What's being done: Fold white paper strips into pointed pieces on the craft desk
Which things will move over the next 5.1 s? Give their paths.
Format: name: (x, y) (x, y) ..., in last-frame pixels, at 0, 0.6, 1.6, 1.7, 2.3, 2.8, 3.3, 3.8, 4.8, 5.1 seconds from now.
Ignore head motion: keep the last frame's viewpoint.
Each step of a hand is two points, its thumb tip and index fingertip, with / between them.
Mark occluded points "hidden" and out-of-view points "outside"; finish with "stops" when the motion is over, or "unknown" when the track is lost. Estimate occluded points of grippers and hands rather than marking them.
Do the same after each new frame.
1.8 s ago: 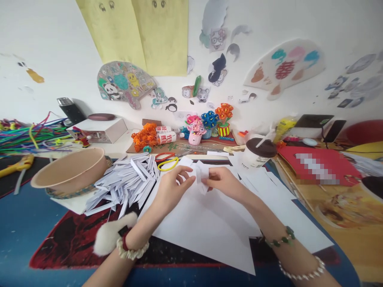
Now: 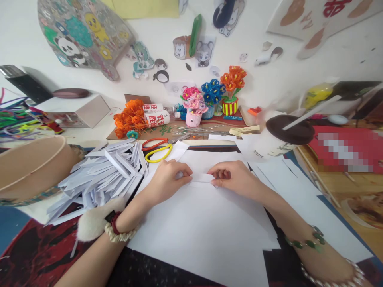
left hand: (190, 178)/(193, 178) (193, 176)/(193, 179) (195, 180)/(195, 177) (195, 179)/(194, 177) (193, 175)/(197, 175) (193, 175)/(199, 176) (193, 178)/(198, 181) (199, 184)/(197, 181) stops
right hand: (212, 182)/(207, 178) (212, 180)/(208, 179) (213, 180)/(211, 180) (214, 179)/(211, 179) (216, 176)/(209, 178) (216, 175)/(207, 178) (218, 177)/(210, 185) (213, 182)/(208, 184) (208, 181)/(204, 181) (209, 181)/(206, 185)

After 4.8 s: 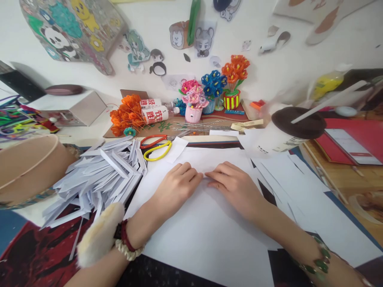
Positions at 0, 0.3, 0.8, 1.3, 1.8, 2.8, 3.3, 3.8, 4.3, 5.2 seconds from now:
folded white paper strip: (204, 178) (205, 178) (204, 179) (203, 181) (203, 182) (203, 178) (203, 180) (204, 185) (206, 190) (206, 234)
left hand: (200, 181)/(202, 179) (199, 180)/(201, 179) (199, 181)/(200, 180) (193, 179)/(198, 176) (193, 180)/(195, 176) (196, 180)/(197, 179) (193, 180)/(195, 183) (193, 189)/(192, 189) (197, 195)/(194, 194) (193, 240)/(202, 243)
right hand: (210, 179)/(205, 179) (211, 179)/(207, 183) (212, 179)/(210, 186) (214, 180)/(209, 182) (220, 180)/(211, 176) (212, 182)/(207, 180) (215, 179)/(211, 185) (215, 188)/(212, 191) (218, 194)/(212, 194) (219, 241)/(215, 248)

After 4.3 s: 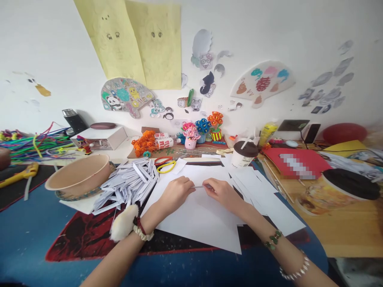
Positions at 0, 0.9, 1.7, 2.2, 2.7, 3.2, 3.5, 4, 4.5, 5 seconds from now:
folded white paper strip: (199, 187) (198, 195) (194, 200) (191, 200) (186, 202) (135, 173) hidden hidden hidden hidden
white paper strip: (180, 165) (180, 165) (180, 165) (180, 165) (180, 165) (180, 165) (180, 165) (180, 165) (204, 163) (207, 166)
left hand: (194, 189)/(192, 190) (192, 197)/(196, 203) (187, 198)/(189, 202) (185, 201)/(187, 205) (180, 203)/(183, 206) (134, 179)/(136, 178) (121, 173)/(121, 164) (182, 171)/(179, 172) (197, 170)/(201, 168) (204, 173)/(197, 158)
right hand: (206, 188)/(203, 189) (202, 194)/(201, 200) (198, 200)/(194, 200) (197, 202)/(194, 198) (189, 199)/(190, 205) (196, 179)/(193, 168) (201, 176)/(197, 168) (203, 172)/(199, 171) (205, 165)/(199, 161) (207, 169)/(204, 158)

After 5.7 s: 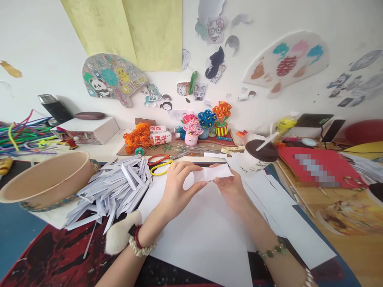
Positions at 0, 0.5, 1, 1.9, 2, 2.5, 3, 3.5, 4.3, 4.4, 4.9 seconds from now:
white paper strip: (212, 173) (209, 174) (213, 174) (209, 173) (210, 172) (207, 174) (211, 178) (211, 191) (211, 194) (209, 195) (208, 195)
left hand: (207, 182)/(204, 172) (203, 182)/(211, 179) (207, 184)/(210, 184) (204, 177)/(205, 179) (203, 176)/(202, 178) (198, 173)/(191, 164) (210, 185)/(206, 187) (213, 184)/(218, 199) (207, 177)/(204, 178) stops
right hand: (214, 178)/(211, 168) (217, 175)/(208, 167) (221, 175)/(212, 168) (222, 171)/(217, 168) (220, 171)/(217, 170) (212, 174)/(211, 173) (214, 173)/(214, 174) (220, 177)/(207, 176) (208, 179)/(208, 182) stops

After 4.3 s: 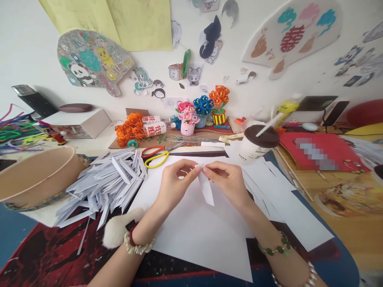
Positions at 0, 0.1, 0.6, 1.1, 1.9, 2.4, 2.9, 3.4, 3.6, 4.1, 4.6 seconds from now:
white paper strip: (205, 186) (203, 188) (203, 188) (206, 189) (194, 181) (199, 182) (197, 176) (201, 169) (203, 165) (205, 163) (200, 167)
left hand: (202, 168)/(199, 169) (201, 168)/(198, 170) (201, 168)/(199, 170) (200, 166)/(200, 171) (187, 159)/(184, 172) (194, 163)/(189, 179) (197, 165)/(193, 178) (204, 170)/(198, 182) (205, 171)/(200, 182) (207, 171)/(200, 182) (198, 166)/(196, 179)
right hand: (204, 169)/(203, 173) (203, 170)/(202, 175) (203, 171)/(203, 176) (204, 170)/(204, 176) (188, 160)/(194, 168) (195, 160)/(201, 167) (199, 156)/(203, 165) (204, 151)/(206, 159) (207, 149)/(209, 156) (209, 147)/(212, 155) (204, 151)/(207, 160)

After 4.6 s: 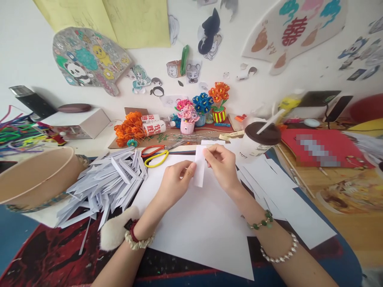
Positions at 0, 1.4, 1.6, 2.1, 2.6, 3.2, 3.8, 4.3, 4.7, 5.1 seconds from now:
white paper strip: (200, 166) (199, 172) (203, 169) (203, 167) (208, 163) (210, 160) (193, 180) (194, 183) (203, 172) (213, 157)
left hand: (197, 165)/(197, 178) (196, 165)/(193, 180) (200, 168)/(196, 181) (201, 169)/(197, 183) (205, 173)/(201, 186) (205, 174)/(201, 188) (187, 160)/(187, 170) (193, 164)/(192, 176) (200, 169)/(196, 181) (203, 172)/(199, 185)
right hand: (203, 150)/(207, 159) (201, 154)/(206, 163) (203, 152)/(208, 161) (207, 150)/(210, 159) (212, 147)/(215, 155) (215, 144)/(217, 152) (193, 161)/(199, 169) (194, 160)/(200, 170) (206, 150)/(208, 160) (221, 139)/(222, 150)

